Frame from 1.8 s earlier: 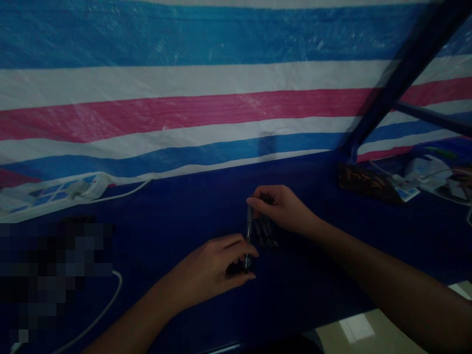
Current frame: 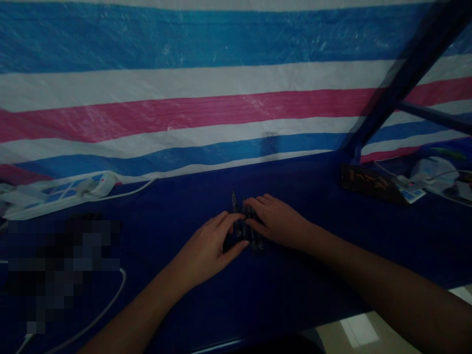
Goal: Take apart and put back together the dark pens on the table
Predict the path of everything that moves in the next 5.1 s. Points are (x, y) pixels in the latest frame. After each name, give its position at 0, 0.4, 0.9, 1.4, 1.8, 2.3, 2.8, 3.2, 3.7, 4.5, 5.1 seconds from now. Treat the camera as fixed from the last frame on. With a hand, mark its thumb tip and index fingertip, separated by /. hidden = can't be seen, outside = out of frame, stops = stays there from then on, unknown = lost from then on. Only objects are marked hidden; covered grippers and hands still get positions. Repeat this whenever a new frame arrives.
dark pen: (236, 216) (231, 219) (228, 216) (218, 227) stops
dark pen: (258, 234) (254, 233) (258, 209) (263, 213) (251, 211) (252, 216) (259, 221) (258, 220) (244, 211) (241, 210) (240, 209)
dark pen: (252, 231) (244, 226) (242, 228) (232, 234) stops
dark pen: (246, 222) (237, 222) (234, 220) (226, 234) stops
left hand: (245, 239)/(247, 223) (245, 242)/(244, 234) (248, 241)/(248, 232) (235, 234)/(234, 230) (242, 233)/(243, 225) (242, 228)/(245, 231) (239, 224)/(243, 250) (235, 219)/(234, 249) (227, 212)/(229, 232) (228, 215)/(229, 214) (229, 218)/(232, 215)
right hand: (248, 220)/(245, 212) (243, 232)/(239, 227) (253, 209)/(252, 194) (249, 193)/(259, 205) (246, 194)/(258, 204) (246, 199)/(269, 221) (246, 208)/(273, 228) (242, 223)/(266, 225) (247, 208)/(249, 207) (249, 198)/(260, 211) (249, 208)/(249, 204)

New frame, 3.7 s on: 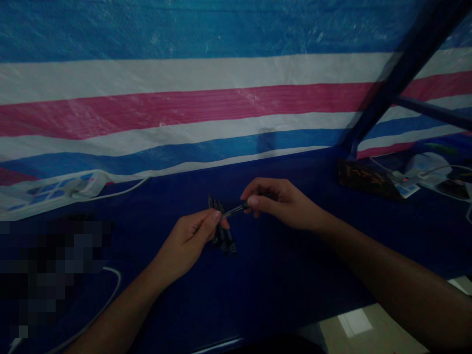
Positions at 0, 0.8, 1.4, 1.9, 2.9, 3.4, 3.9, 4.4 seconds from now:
left hand: (222, 211)/(226, 231) (224, 214)/(225, 213) (225, 216)/(228, 214) (224, 216)/(227, 215) (227, 217)/(230, 213) (221, 212)/(225, 209) stops
right hand: (243, 205)/(245, 204) (246, 196)/(257, 209) (245, 206)/(246, 201) (247, 200)/(246, 189) (243, 199)/(251, 195) (245, 197)/(252, 194) (247, 192)/(259, 206) (247, 194)/(265, 212)

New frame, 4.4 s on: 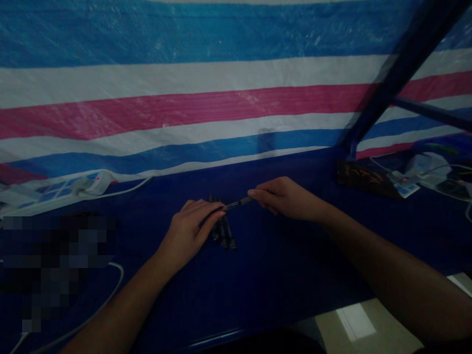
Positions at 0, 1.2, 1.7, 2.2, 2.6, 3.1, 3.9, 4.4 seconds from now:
dark pen: (214, 225) (214, 225) (214, 225) (214, 225) (214, 225) (210, 204) (203, 207) (203, 207)
dark pen: (235, 205) (249, 229) (249, 223) (251, 224) (251, 225) (267, 217) (261, 225) (261, 225)
dark pen: (229, 229) (229, 229) (229, 229) (229, 229) (229, 229) (220, 204) (233, 206) (246, 213)
dark pen: (222, 229) (222, 229) (222, 229) (222, 229) (222, 229) (216, 203) (222, 228) (222, 228)
left hand: (223, 212)/(227, 209) (262, 274)/(254, 255) (264, 263)/(256, 260) (262, 262)/(262, 259) (261, 264)/(265, 256) (243, 234)/(241, 221) (233, 226)/(237, 212) (244, 228)/(239, 222)
right hand: (246, 193)/(264, 210) (241, 198)/(255, 212) (239, 203)/(256, 214) (240, 200)/(257, 214) (240, 200)/(255, 214) (254, 193)/(266, 200) (235, 202)/(261, 211) (240, 193)/(264, 212)

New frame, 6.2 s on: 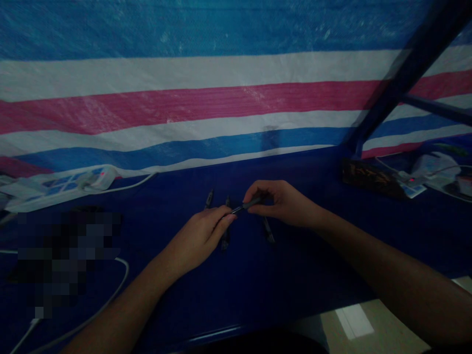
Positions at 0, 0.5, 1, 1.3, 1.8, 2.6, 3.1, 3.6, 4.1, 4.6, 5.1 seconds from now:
dark pen: (242, 206) (244, 204) (245, 195) (242, 203) (244, 205) (237, 206) (240, 206) (243, 212) (240, 208) (243, 200) (246, 205)
left hand: (234, 215)/(232, 227) (233, 213)/(237, 216) (233, 212)/(237, 213) (234, 217)/(240, 216) (233, 216)/(240, 218) (232, 214)/(235, 211) (236, 216)/(239, 215) (241, 219)/(243, 221) (245, 214)/(245, 210) (239, 212)/(244, 205) (243, 219)/(246, 225)
right hand: (246, 212)/(244, 205) (247, 205)/(247, 197) (251, 191)/(255, 174) (244, 206)/(248, 194) (245, 213)/(247, 199) (244, 206)/(245, 198) (245, 200)/(252, 197) (247, 185)/(257, 197) (246, 185)/(264, 196) (253, 175)/(258, 184) (253, 175)/(266, 191)

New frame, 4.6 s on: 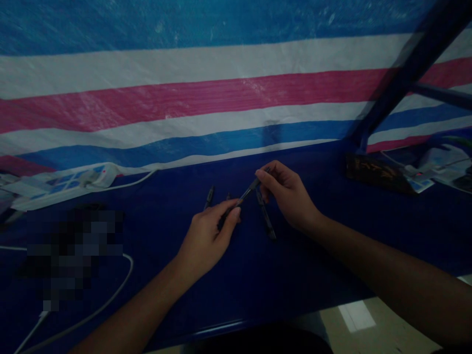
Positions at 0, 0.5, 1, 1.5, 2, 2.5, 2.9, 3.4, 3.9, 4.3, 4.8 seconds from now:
dark pen: (266, 214) (266, 214) (266, 214) (266, 214) (266, 214) (266, 214) (266, 214) (266, 214) (266, 214) (277, 229) (262, 227)
dark pen: (243, 197) (248, 203) (253, 211) (253, 216) (251, 211) (249, 211) (250, 211) (249, 209) (261, 209) (262, 216) (257, 221)
dark pen: (227, 201) (227, 201) (227, 201) (227, 201) (227, 201) (227, 201) (227, 201) (227, 201) (227, 201) (224, 218) (224, 212)
left hand: (240, 209)/(245, 202) (244, 216)/(247, 222) (262, 250)/(267, 242) (265, 258)/(262, 249) (262, 248)/(260, 241) (262, 246)/(259, 243) (256, 247)/(260, 242) (256, 245)/(260, 242) (239, 220)/(227, 219) (235, 219)/(222, 224) (228, 213)/(220, 222)
right hand: (254, 171)/(259, 181) (254, 172)/(267, 187) (247, 182)/(258, 194) (240, 194)/(250, 198) (239, 200)/(240, 195) (236, 209)/(235, 201) (236, 209)/(236, 201) (237, 209)/(236, 203) (251, 204)/(249, 185) (252, 209)/(258, 195) (250, 212)/(248, 205)

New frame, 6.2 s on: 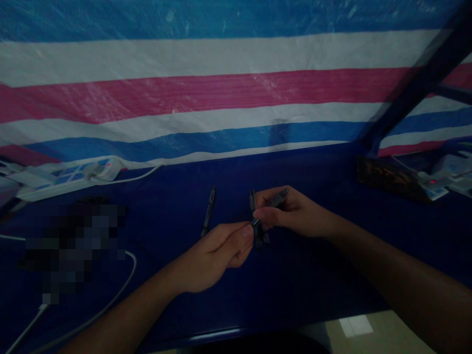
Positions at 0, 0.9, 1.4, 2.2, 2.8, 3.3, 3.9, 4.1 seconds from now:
dark pen: (262, 215) (243, 203) (243, 202) (249, 217) (252, 209) (250, 191) (244, 207) (248, 209)
left hand: (252, 224)/(236, 257) (241, 211)/(240, 218) (242, 210)/(243, 214) (253, 225)/(261, 228) (253, 222)/(253, 226) (243, 214)/(244, 215) stops
right hand: (250, 215)/(269, 225) (255, 191)/(256, 181) (255, 189)/(260, 187) (262, 196)/(263, 183) (264, 180)/(264, 170) (273, 162)/(270, 160) (259, 183)/(262, 187) (257, 181)/(268, 195)

